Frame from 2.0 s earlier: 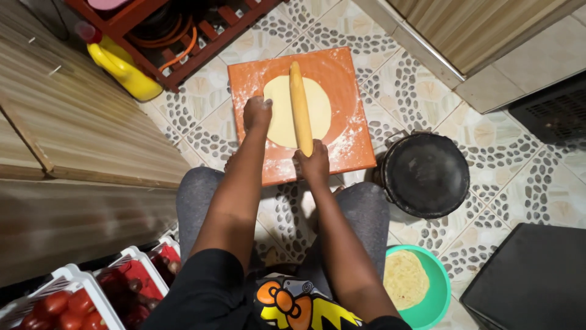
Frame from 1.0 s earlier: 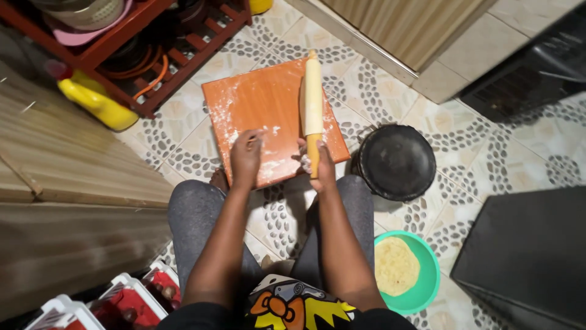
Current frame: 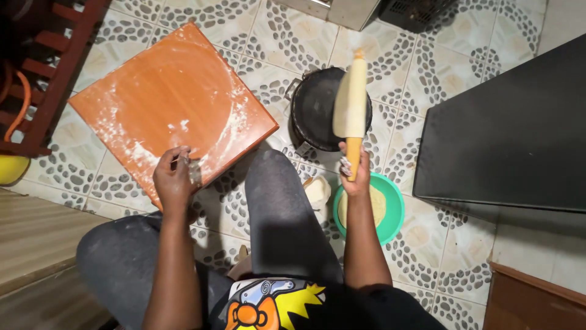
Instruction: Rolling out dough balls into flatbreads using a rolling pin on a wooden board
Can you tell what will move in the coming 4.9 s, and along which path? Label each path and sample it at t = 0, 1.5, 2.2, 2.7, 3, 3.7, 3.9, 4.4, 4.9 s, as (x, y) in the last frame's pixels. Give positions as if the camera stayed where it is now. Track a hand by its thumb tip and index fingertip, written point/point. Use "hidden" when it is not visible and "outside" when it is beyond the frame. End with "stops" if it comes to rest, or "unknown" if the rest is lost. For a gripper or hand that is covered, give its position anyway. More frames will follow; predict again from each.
wooden rolling pin: (355, 115) (368, 178) stops
large rolled-out raw flatbread: (351, 101) (330, 109) (333, 109) (332, 119) stops
left hand: (185, 154)/(187, 150) (324, 129)/(316, 116) (326, 118)/(322, 101) (331, 111)/(329, 90) (335, 103)/(333, 86) (332, 111)/(335, 91) (334, 111)/(331, 88) (327, 93)/(327, 80) (328, 114)/(327, 98)
right hand: (360, 146)/(348, 141) (353, 165)/(365, 159) (331, 102)/(348, 93) (332, 109)/(346, 102) (332, 107)/(345, 100) (330, 107)/(343, 97) (331, 110)/(346, 105) (336, 104)/(343, 93) (335, 103)/(347, 99)

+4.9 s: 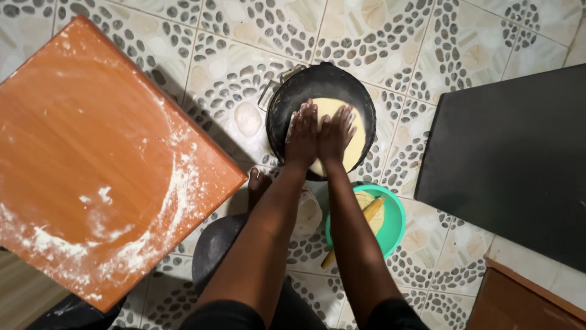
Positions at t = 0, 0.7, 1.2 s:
left hand: (317, 129)/(315, 107) (329, 129)/(319, 97) (333, 122)/(330, 96)

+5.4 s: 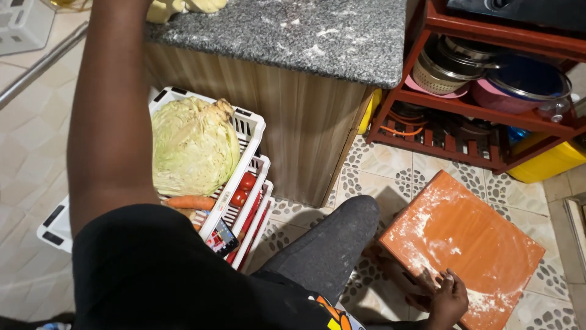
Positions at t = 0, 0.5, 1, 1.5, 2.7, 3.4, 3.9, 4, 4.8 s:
small dough ball: hidden hidden hidden (240, 20) (439, 247) (423, 253) (430, 252) (425, 249) (434, 258)
right hand: (451, 278)/(447, 272) (447, 276)/(444, 270) (413, 140)/(421, 126) (259, 40)/(255, 10) (429, 240)/(447, 237) (479, 260)/(480, 247) (449, 245)/(438, 248) (434, 240)/(432, 240) (430, 257)/(443, 254)

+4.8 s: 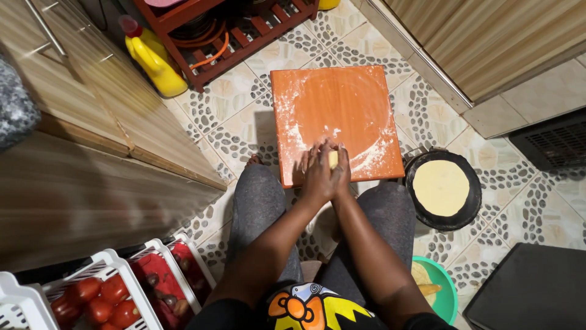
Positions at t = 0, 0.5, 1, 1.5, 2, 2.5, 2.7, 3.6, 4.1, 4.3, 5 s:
small dough ball: (332, 159) (325, 163) (316, 164) (310, 167) (309, 149) (311, 169) (317, 161) (397, 143) (371, 155) (373, 153) (367, 157)
left hand: (344, 162)/(328, 140) (316, 139)/(324, 142) (318, 142)/(330, 145) (305, 147)/(312, 151) (299, 133)/(308, 130) (292, 137)/(319, 138) (300, 135)/(329, 129) (318, 142)/(313, 123) (310, 140)/(309, 129) (308, 138)/(308, 129) (279, 133)/(281, 125)
right hand: (331, 157)/(336, 145) (334, 145)/(328, 154) (317, 152)/(312, 143) (305, 158)/(303, 146) (338, 147)/(328, 138) (308, 165)/(306, 148) (348, 148)/(333, 126) (388, 144)/(403, 139) (359, 159)/(375, 142) (342, 175)/(357, 151) (368, 133)/(379, 122)

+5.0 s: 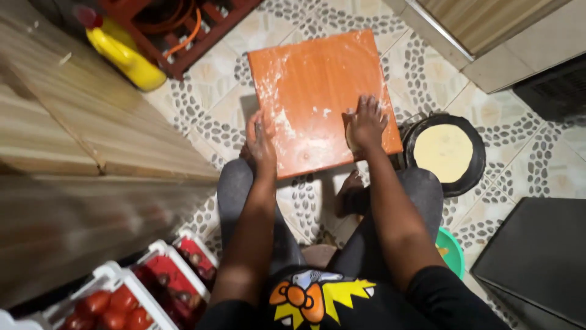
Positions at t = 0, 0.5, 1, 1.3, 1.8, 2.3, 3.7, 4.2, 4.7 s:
small dough ball: (357, 133) (362, 131) (329, 76) (271, 99) (366, 110) (314, 113) (305, 116) (314, 109) (306, 119)
left hand: (258, 121)/(260, 111) (266, 118)/(270, 111) (263, 123)/(266, 116) (253, 120)/(254, 114) (258, 119)/(261, 113) (261, 117)/(265, 112) (264, 119)/(267, 115) (265, 119)/(269, 114) (285, 127)/(289, 124)
right hand: (355, 107)/(365, 93) (362, 134)/(363, 120) (325, 78)/(330, 67) (270, 107)/(270, 113) (355, 123)/(362, 114) (327, 95)/(326, 88) (302, 100)/(308, 80) (279, 103)/(285, 77) (305, 108)/(304, 94)

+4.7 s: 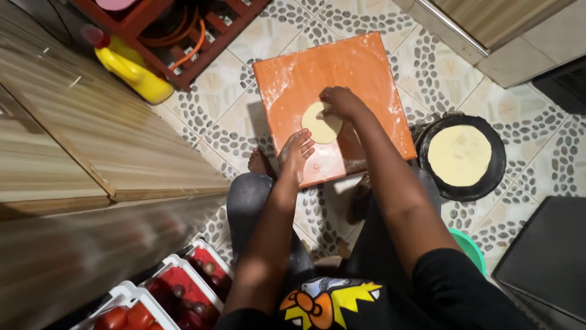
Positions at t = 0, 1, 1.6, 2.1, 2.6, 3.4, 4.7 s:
small dough ball: (321, 122) (315, 123) (323, 124) (301, 120) (286, 89) (261, 80) (264, 82)
left hand: (300, 131)/(304, 128) (286, 119)/(316, 111) (299, 116)/(321, 97) (282, 108)/(297, 91) (256, 86)/(284, 67) (228, 76)/(248, 53) (232, 74)/(251, 56)
right hand: (320, 111)/(318, 96) (353, 164)/(352, 154) (394, 227)/(392, 221) (387, 220)/(389, 212) (416, 212)/(415, 212) (376, 75)/(371, 66) (324, 85)/(314, 83)

